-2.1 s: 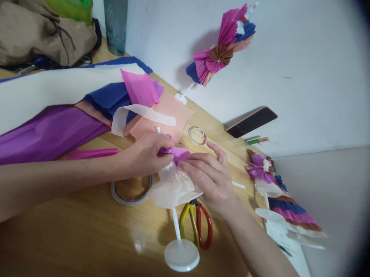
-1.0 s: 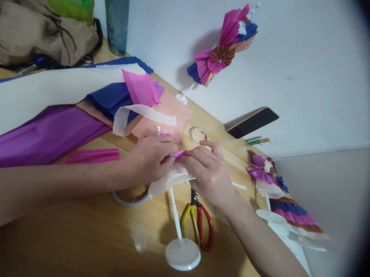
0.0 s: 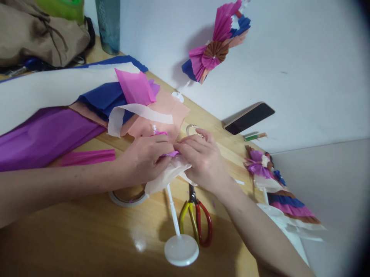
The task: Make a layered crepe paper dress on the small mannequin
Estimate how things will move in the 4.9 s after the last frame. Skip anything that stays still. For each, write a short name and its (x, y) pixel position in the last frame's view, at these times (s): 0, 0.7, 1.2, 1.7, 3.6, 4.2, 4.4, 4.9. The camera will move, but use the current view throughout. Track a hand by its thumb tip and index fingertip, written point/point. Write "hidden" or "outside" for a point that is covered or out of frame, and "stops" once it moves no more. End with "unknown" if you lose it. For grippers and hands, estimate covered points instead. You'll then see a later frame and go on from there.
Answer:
small white mannequin with pink, purple and cream paper dress: (166, 172) (167, 166) (165, 166) (161, 163) stops
thin roll of white double-sided tape: (128, 191) (128, 191) (127, 179) (128, 163) (140, 145) (131, 139) (133, 140) (135, 139)
left hand: (169, 152)/(167, 163) (149, 155)/(152, 158) (136, 193)/(137, 201) (145, 179)/(132, 202) (148, 159)/(136, 163) (137, 153)/(146, 153) (137, 158)/(145, 158) (140, 154)/(147, 157)
right hand: (181, 151)/(172, 150) (187, 153)/(179, 157) (186, 155)/(179, 161) (185, 159)/(182, 168) (187, 165)/(184, 172) (192, 165)/(180, 168) (193, 165)/(181, 166) (188, 163)/(178, 167)

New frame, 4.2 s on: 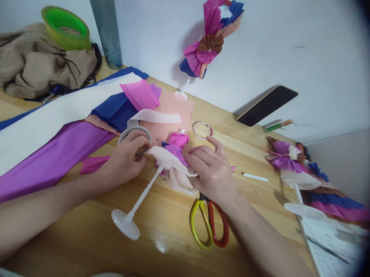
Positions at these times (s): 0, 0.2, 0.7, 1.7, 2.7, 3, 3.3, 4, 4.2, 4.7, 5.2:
small white mannequin with pink, purple and cream paper dress: (169, 159) (169, 160) (167, 160) (171, 156) (174, 155) (172, 150) (170, 150) (168, 150) stops
left hand: (143, 154)/(150, 153) (142, 158)/(149, 158) (143, 154)/(151, 156) (156, 149)/(158, 154) (162, 145)/(168, 146) (162, 145)/(157, 148) (156, 140)/(157, 143) unknown
right hand: (196, 162)/(185, 165) (197, 162)/(185, 164) (192, 160)/(183, 165) (196, 159)/(185, 163) (146, 210)/(137, 198) (164, 207)/(151, 208) (170, 208)/(153, 208) (160, 209)/(154, 208) (160, 208)/(156, 207) (162, 196)/(154, 194) (157, 202)/(152, 198)

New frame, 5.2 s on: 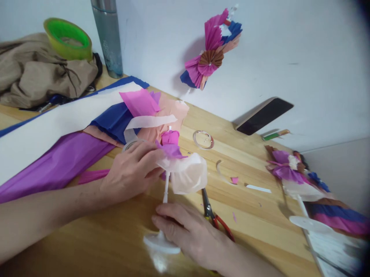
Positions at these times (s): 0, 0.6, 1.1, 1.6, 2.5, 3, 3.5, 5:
small white mannequin with pink, purple and cream paper dress: (169, 162) (168, 160) (168, 162) (167, 163) (168, 159) (171, 161) (176, 156) (179, 165)
left hand: (158, 164)/(164, 160) (158, 156)/(156, 158) (151, 159)/(162, 160) unknown
right hand: (161, 223)/(155, 217) (164, 227)/(154, 224) (166, 223)/(155, 219) (164, 227)/(155, 226) (168, 224)/(160, 222) (177, 236)/(164, 227) (175, 231)/(162, 223) (202, 167)/(194, 158)

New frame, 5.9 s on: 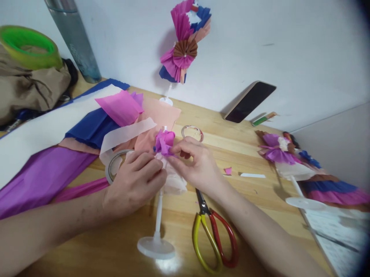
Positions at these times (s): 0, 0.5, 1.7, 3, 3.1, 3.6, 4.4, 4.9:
small white mannequin with pink, purple and cream paper dress: (164, 165) (165, 164) (162, 162) (159, 159) (160, 160) (162, 162) (162, 165) (164, 168)
left hand: (163, 172)/(164, 175) (160, 172)/(162, 177) (148, 166)/(164, 156) (154, 161)/(163, 162) (157, 160)/(166, 160) (162, 164)/(170, 160) (156, 205)/(144, 219) (181, 200)/(172, 213)
right hand: (172, 154)/(172, 159) (176, 150)/(177, 158) (174, 159)/(170, 149) (176, 158)/(168, 152) (177, 158)/(168, 153) (179, 161)/(171, 152) (179, 163)/(168, 155) (178, 163)/(169, 149)

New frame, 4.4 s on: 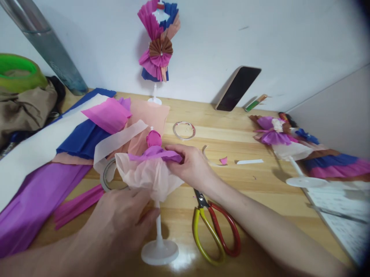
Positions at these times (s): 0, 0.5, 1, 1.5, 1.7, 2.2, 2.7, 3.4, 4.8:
small white mannequin with pink, purple and cream paper dress: (155, 166) (156, 169) (157, 167) (153, 163) (161, 166) (168, 172) (165, 170) (157, 171) (148, 174)
left hand: (150, 206)/(139, 222) (174, 198)/(167, 212) (168, 192)/(161, 208) (175, 192)/(169, 207) (180, 199)/(171, 213) (184, 214)/(175, 230) (180, 207)/(172, 224) (173, 200)/(170, 219) unknown
right hand: (171, 162)/(160, 155) (169, 163)/(159, 149) (178, 163)/(163, 146) (176, 158)/(162, 150) (179, 153)/(169, 156) (179, 151)/(171, 157) (167, 203)/(166, 190) (177, 175)/(164, 174) (174, 181)/(158, 171)

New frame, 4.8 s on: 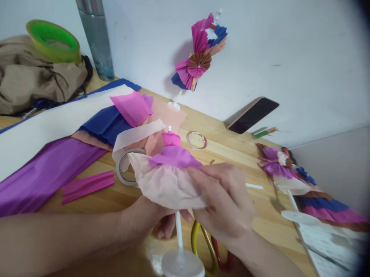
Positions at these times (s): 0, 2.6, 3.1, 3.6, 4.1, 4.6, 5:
small white mannequin with pink, purple and cream paper dress: (173, 171) (186, 172) (183, 172) (186, 181) (191, 181) (197, 183) (191, 181)
right hand: (196, 183)/(189, 170) (217, 188)/(197, 173) (201, 169)/(193, 162) (202, 179)/(192, 174) (208, 184)/(203, 179) (207, 182)/(202, 173) (207, 179)/(201, 170)

